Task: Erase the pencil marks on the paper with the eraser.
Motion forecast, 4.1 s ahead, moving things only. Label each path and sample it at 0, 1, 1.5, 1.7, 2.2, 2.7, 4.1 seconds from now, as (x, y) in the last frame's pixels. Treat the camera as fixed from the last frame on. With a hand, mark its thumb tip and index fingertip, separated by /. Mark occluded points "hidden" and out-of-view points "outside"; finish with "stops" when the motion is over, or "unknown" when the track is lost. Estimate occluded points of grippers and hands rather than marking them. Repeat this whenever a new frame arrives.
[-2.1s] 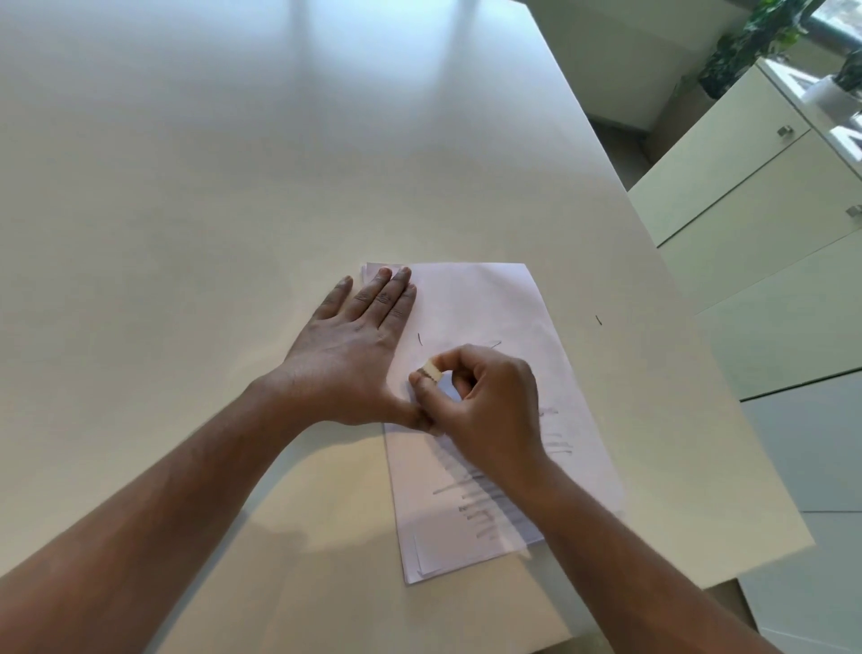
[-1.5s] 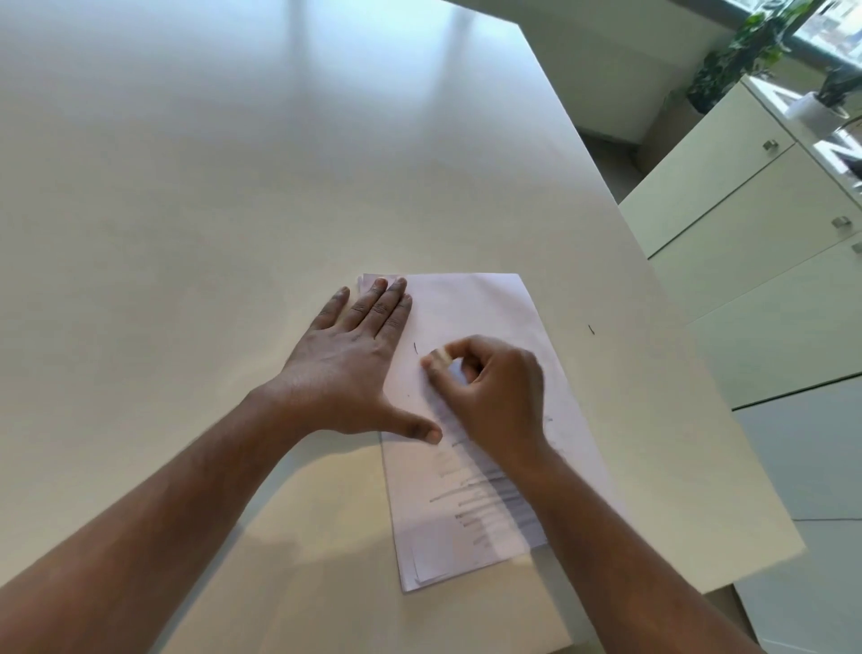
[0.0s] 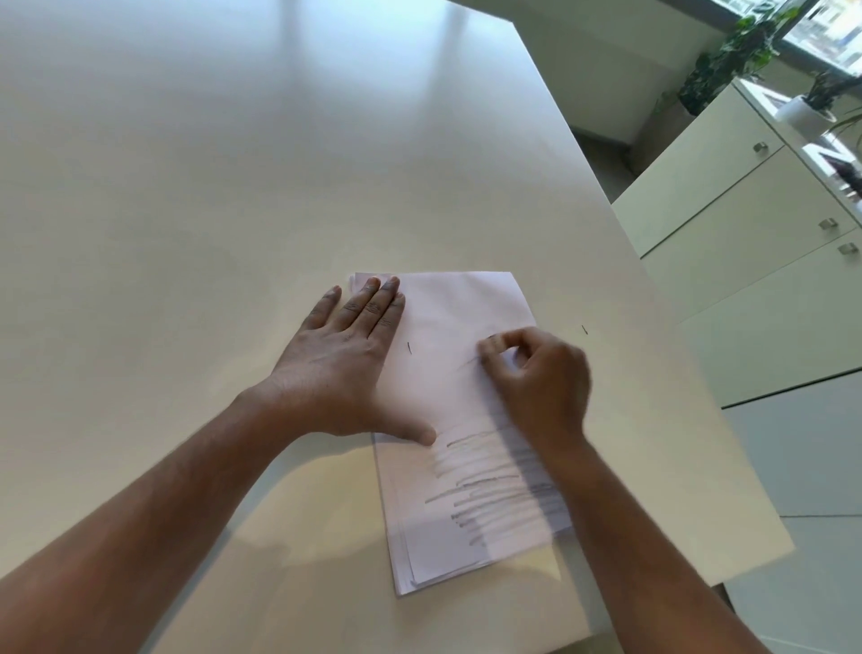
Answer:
small white eraser: (493, 344) (494, 350) (503, 342) (451, 383) (466, 365) (496, 342) (475, 363)
right hand: (484, 341)/(497, 351) (483, 348)/(497, 359) (491, 339)/(504, 351) (440, 387)/(456, 394) (457, 364)/(475, 377) (482, 338)/(497, 351) (459, 361)/(479, 374)

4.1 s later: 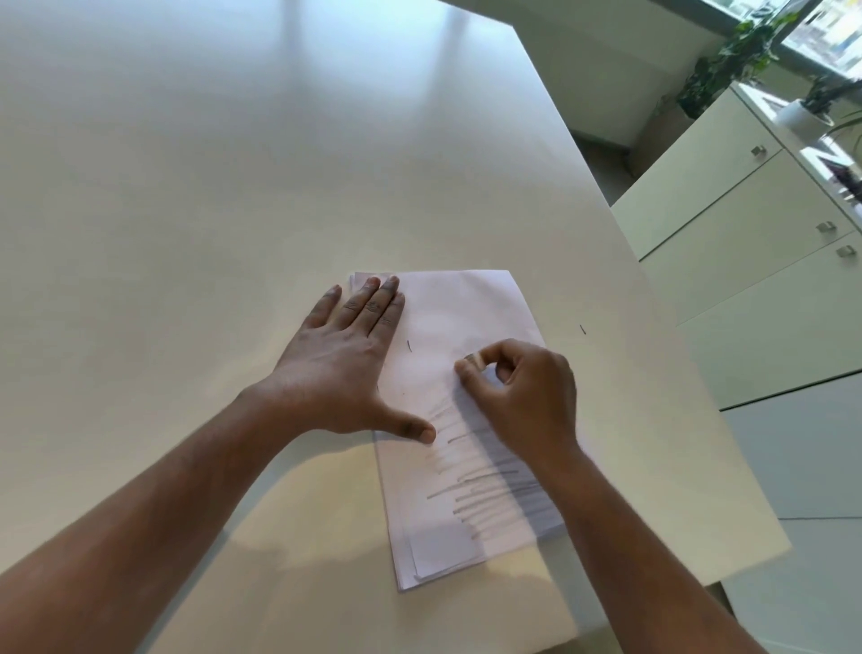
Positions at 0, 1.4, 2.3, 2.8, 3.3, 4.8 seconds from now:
small white eraser: (474, 361) (526, 348) (520, 342) (522, 351) (543, 348) (451, 373)
left hand: (438, 430)/(395, 283) (438, 430)/(396, 281) (438, 429)/(395, 279) (436, 429)/(396, 281) (436, 428)/(396, 280) (409, 431)/(373, 278)
right hand: (458, 359)/(478, 372) (511, 345)/(526, 359) (529, 350)/(518, 337) (522, 357)/(501, 346) (542, 359)/(544, 381) (436, 360)/(408, 365)

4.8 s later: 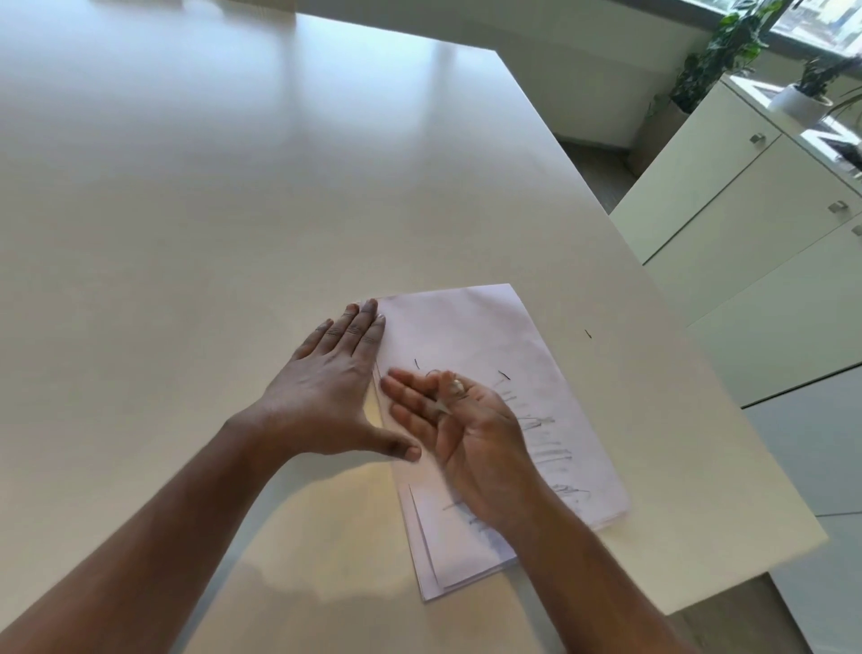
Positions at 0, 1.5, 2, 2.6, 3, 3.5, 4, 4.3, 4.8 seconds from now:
small white eraser: (457, 387) (576, 325) (626, 338) (581, 380) (585, 380) (447, 343) (461, 318) (554, 314) (468, 356)
left hand: (422, 446)/(378, 303) (424, 449)/(378, 302) (425, 447)/(378, 298) (400, 471)/(377, 306) (400, 467)/(380, 309) (419, 447)/(378, 306) stops
right hand: (441, 375)/(416, 383) (561, 319)/(552, 325) (611, 330)/(594, 338) (566, 373)/(552, 375) (572, 372)/(561, 371) (434, 339)/(415, 349) (448, 323)/(438, 321) (517, 315)/(518, 309) (446, 355)/(438, 362)

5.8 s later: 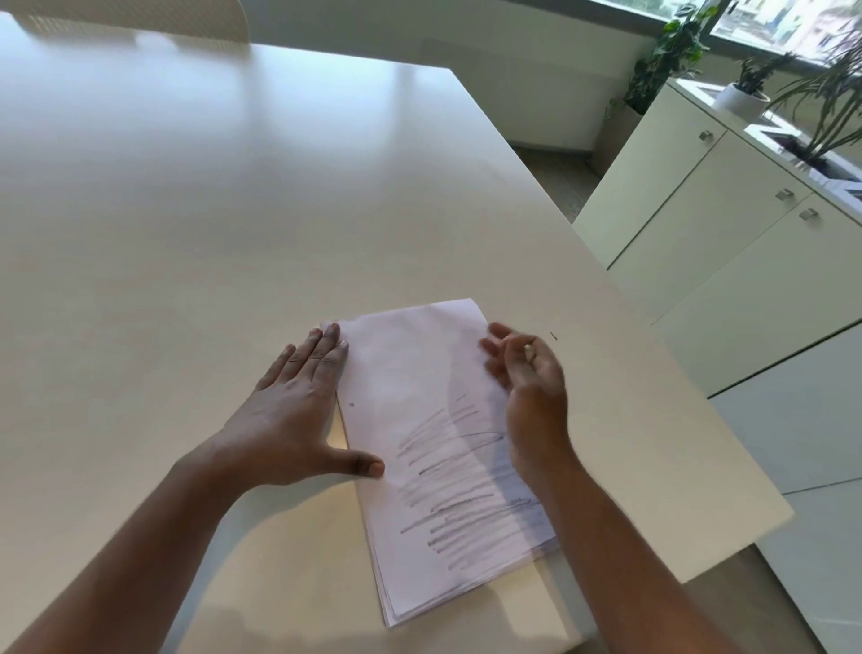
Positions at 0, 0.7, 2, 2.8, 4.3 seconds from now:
small white eraser: (529, 351) (575, 381) (443, 458) (427, 430) (418, 436)
left hand: (388, 465)/(343, 325) (392, 468)/(343, 324) (424, 508)/(378, 365) stops
right hand: (506, 347)/(493, 343) (553, 370)/(531, 370) (441, 468)/(435, 451) (418, 443)/(435, 412) (413, 443)/(423, 422)

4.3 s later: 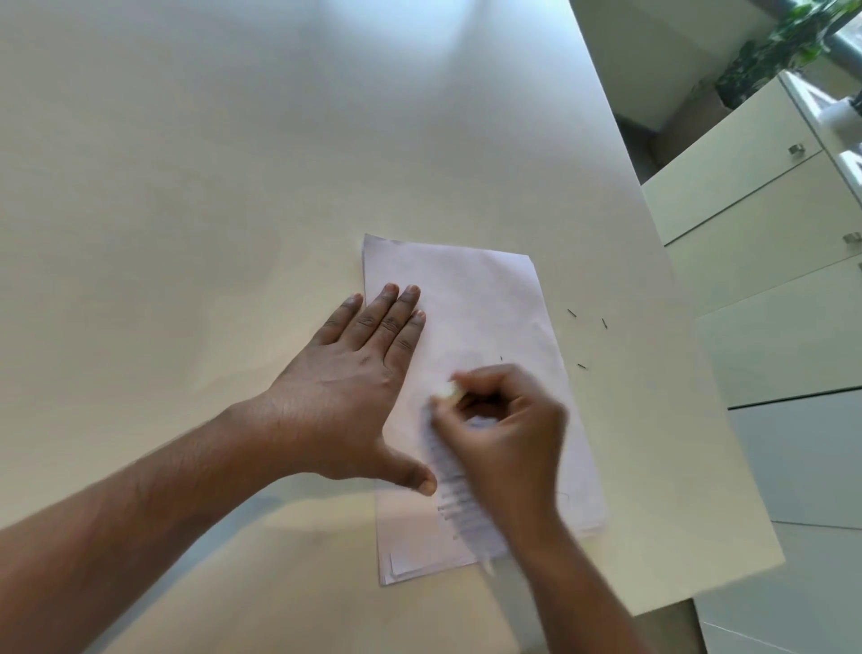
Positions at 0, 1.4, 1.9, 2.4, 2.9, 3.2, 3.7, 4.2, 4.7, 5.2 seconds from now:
small white eraser: (448, 395) (457, 389) (485, 380) (497, 379) (442, 407) (451, 398) (527, 375) (438, 415) (536, 379) (472, 396)
right hand: (440, 401)/(458, 382) (448, 392)/(464, 383) (475, 384)/(490, 377) (490, 382)/(505, 377) (443, 414)/(455, 403) (452, 406)/(463, 396) (520, 374)/(534, 369) (433, 425)/(449, 415) (524, 383)/(541, 377) (467, 403)/(485, 397)

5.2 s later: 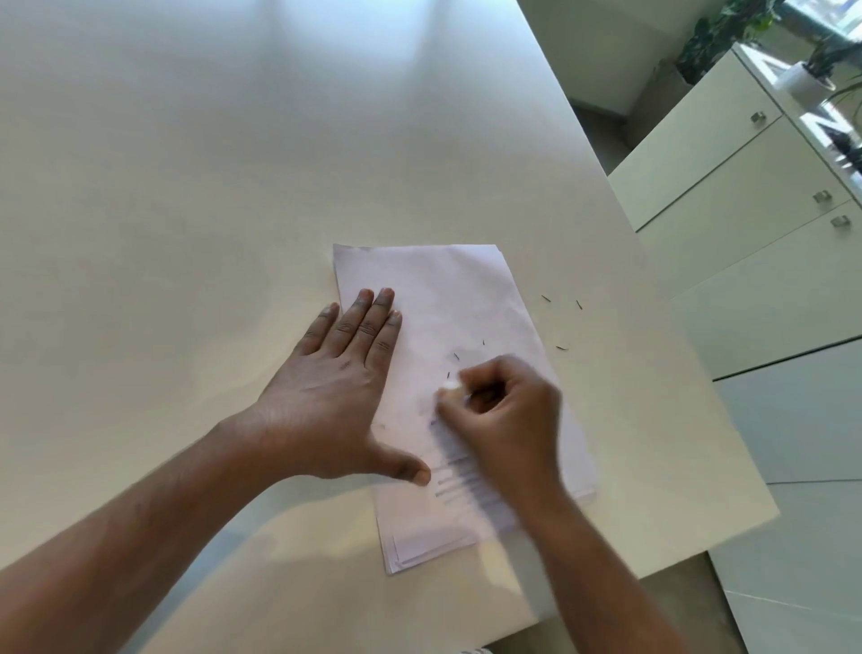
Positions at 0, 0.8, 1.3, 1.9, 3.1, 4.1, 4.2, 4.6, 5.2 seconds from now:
small white eraser: (453, 387) (493, 378) (474, 386) (521, 338) hidden hidden hidden hidden hidden
right hand: (449, 395)/(464, 387) (485, 387)/(500, 381) (469, 393)/(484, 389) (526, 344)/(537, 332) (542, 358)/(529, 401) (542, 315)/(518, 318) (573, 307)/(544, 308) (585, 312)/(562, 308) (551, 297)/(534, 303)

